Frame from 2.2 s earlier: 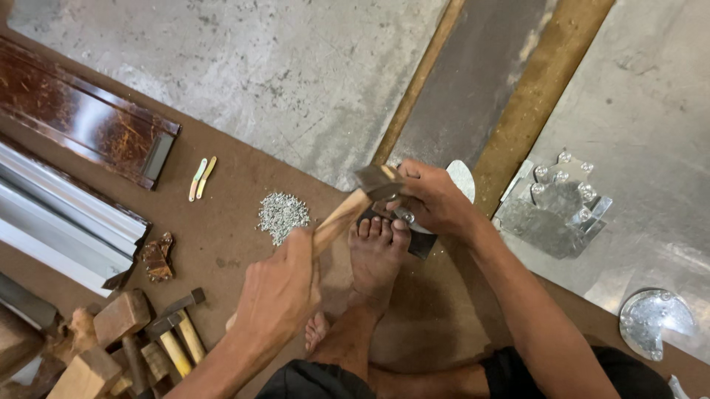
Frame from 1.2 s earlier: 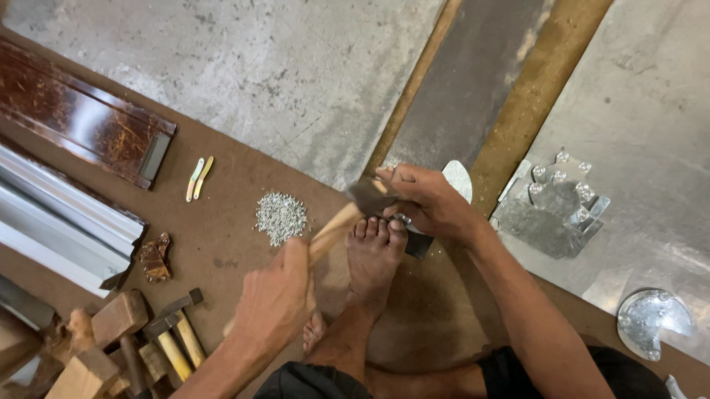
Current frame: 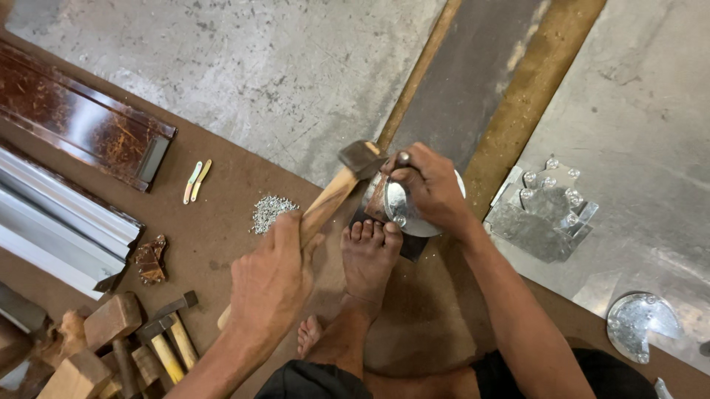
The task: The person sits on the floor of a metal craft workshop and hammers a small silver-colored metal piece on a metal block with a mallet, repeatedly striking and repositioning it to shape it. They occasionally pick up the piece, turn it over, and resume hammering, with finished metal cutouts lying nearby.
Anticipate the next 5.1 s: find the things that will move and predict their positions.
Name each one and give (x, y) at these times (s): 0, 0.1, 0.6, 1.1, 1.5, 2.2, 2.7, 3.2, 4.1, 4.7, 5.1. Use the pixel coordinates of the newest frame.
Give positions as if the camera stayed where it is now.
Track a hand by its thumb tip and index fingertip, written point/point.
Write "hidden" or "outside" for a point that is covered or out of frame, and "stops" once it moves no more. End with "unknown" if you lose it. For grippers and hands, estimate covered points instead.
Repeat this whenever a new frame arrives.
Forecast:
wooden-handled hammer: (325, 206) (337, 204) (343, 195) (339, 200) (341, 207) (339, 208) (335, 210) (333, 216) (319, 237) (331, 223) (284, 266)
steel punch: (403, 163) (399, 166) (395, 172) hidden hidden hidden hidden hidden hidden hidden (403, 180)
left hand: (316, 240)/(294, 219) (311, 240)/(304, 211) (317, 238)/(323, 195) (317, 241)/(320, 202) (310, 256)/(319, 211) (309, 256)/(315, 219) (311, 259)/(312, 223) (307, 266)/(305, 234) (309, 265)/(302, 231) (310, 268)/(310, 240) (292, 295)/(276, 280)
right hand: (397, 169)/(396, 169) (391, 171)/(393, 167) (390, 176)/(398, 164) (392, 178)/(390, 170) (395, 183)/(390, 175) (395, 187)/(385, 177) (391, 194)/(385, 182) (388, 199)/(393, 191) (391, 205)/(383, 192) (390, 214)/(379, 190) (392, 193)/(401, 188)

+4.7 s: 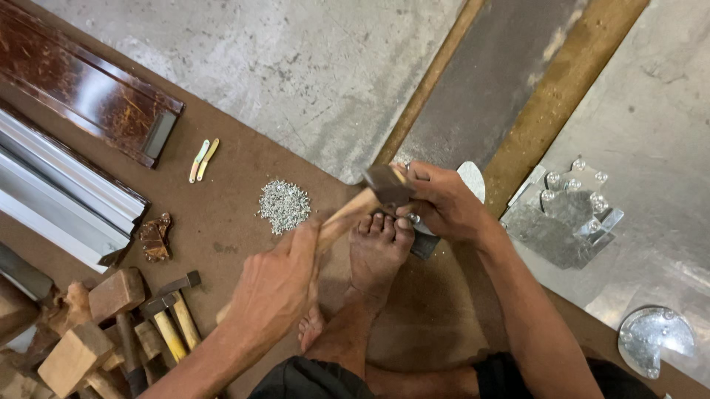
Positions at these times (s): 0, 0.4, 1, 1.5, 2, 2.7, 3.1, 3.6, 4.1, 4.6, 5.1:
wooden-handled hammer: (342, 219) (289, 255) (176, 378) (176, 378) (176, 378) (287, 267) (338, 212) hidden (351, 200) (329, 207) (311, 215)
round silver metal piece: (466, 184) (466, 184) (446, 196) (441, 188) (428, 203) (419, 215) stops
steel punch: hidden (417, 172) (453, 142) (491, 156) (437, 142) (435, 155) (423, 156) hidden hidden hidden hidden
left hand: (315, 256)/(316, 228) (295, 280)/(280, 264) (414, 171)/(424, 140) (396, 194)/(409, 166) (365, 209)/(391, 191) (326, 254)/(305, 220) (322, 243)/(306, 208) (348, 214)/(340, 180) (338, 220)/(342, 180) (325, 223)/(333, 179) (327, 221)/(329, 185)
right hand: (400, 207)/(391, 180) (405, 185)/(415, 181) (428, 174)/(455, 140) (448, 157)/(495, 155) (437, 135)/(436, 134) (436, 157)/(427, 157) (412, 159)/(417, 156) (413, 166)/(411, 159) (412, 169)/(410, 156) (418, 170)/(413, 161) (413, 171)/(411, 168)

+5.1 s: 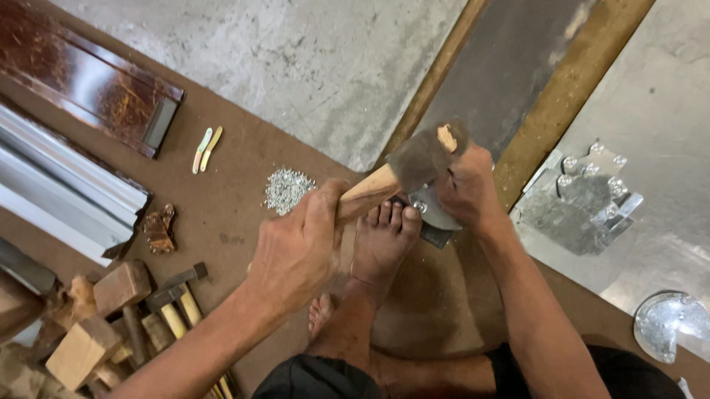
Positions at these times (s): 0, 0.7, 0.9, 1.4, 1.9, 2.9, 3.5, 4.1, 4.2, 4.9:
wooden-handled hammer: (368, 192) (358, 198) (362, 194) (355, 203) (352, 215) (348, 221) (350, 223) (343, 211) (331, 228) (358, 177)
left hand: (337, 211)/(340, 173) (332, 219)/(331, 179) (330, 225)/(332, 183) (328, 229)/(328, 192) (328, 236)/(322, 209) (329, 243)/(320, 215) (322, 261)/(322, 233) (318, 257)/(315, 221) (320, 247)/(312, 218) (327, 215)/(323, 188)
right hand: (422, 159)/(420, 155) (417, 169)/(413, 161) (419, 167)/(416, 161) (413, 174)/(414, 162) (415, 179)/(410, 161) (410, 190)/(412, 176) (409, 185)/(411, 168) (413, 193)/(402, 165) (414, 191)/(399, 169) (433, 145)/(435, 145)

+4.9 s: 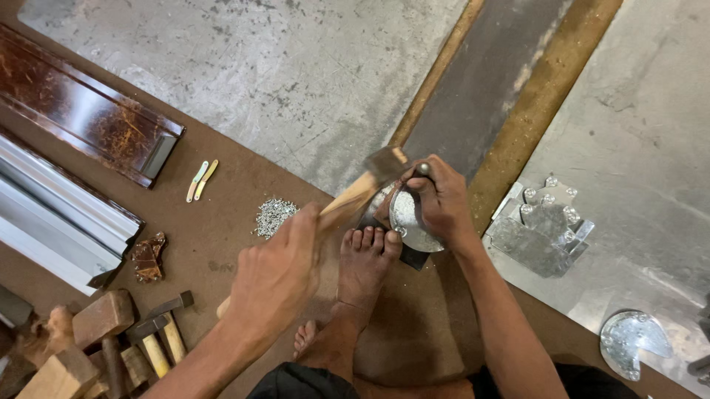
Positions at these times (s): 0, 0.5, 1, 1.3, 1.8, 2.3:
wooden-handled hammer: (344, 206) (370, 197) (368, 200) (365, 202) (361, 205) (359, 213)
steel punch: (420, 172) hidden hidden hidden (409, 189) hidden
left hand: (315, 241)/(312, 216) (340, 230)/(345, 189) (331, 233)/(337, 200) (326, 247)/(334, 206) (321, 248)/(328, 206) (317, 251)/(322, 213)
right hand: (412, 178)/(414, 178) (410, 183)/(405, 171) (406, 183)/(408, 175) (408, 183)/(402, 171) (404, 193)/(404, 181) (404, 194)/(398, 178)

